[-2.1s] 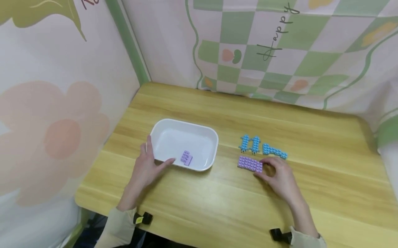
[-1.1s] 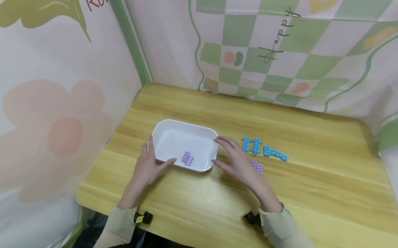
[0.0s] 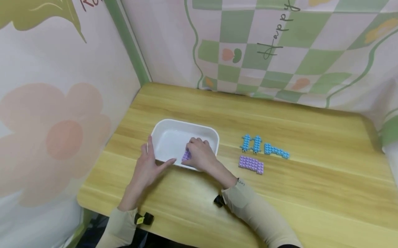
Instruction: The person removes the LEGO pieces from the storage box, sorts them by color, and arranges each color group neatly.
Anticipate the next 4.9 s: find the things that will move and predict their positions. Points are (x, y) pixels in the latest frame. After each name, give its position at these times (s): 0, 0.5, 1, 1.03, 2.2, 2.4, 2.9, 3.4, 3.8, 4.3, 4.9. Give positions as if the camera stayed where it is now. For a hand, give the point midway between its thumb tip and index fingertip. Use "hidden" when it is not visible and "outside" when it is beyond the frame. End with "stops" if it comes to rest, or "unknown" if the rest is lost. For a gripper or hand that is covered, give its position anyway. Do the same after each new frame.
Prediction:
purple LEGO brick: (187, 155) (186, 152) (185, 148) (187, 148) (265, 159) (273, 166) (275, 172) (272, 173) stops
right hand: (193, 158) (192, 153) (191, 150) (192, 150) (272, 160) (279, 165) (281, 173) (278, 174) (276, 168) (238, 155) (204, 158)

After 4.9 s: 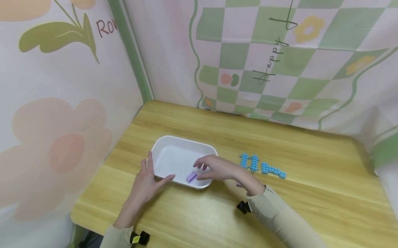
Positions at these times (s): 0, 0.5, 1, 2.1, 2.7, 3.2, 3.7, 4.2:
purple LEGO brick: (192, 177) (191, 178) (187, 179) hidden hidden hidden hidden (193, 165)
right hand: (203, 173) (202, 180) (197, 181) (193, 176) (206, 172) (211, 161) (209, 161) (200, 166)

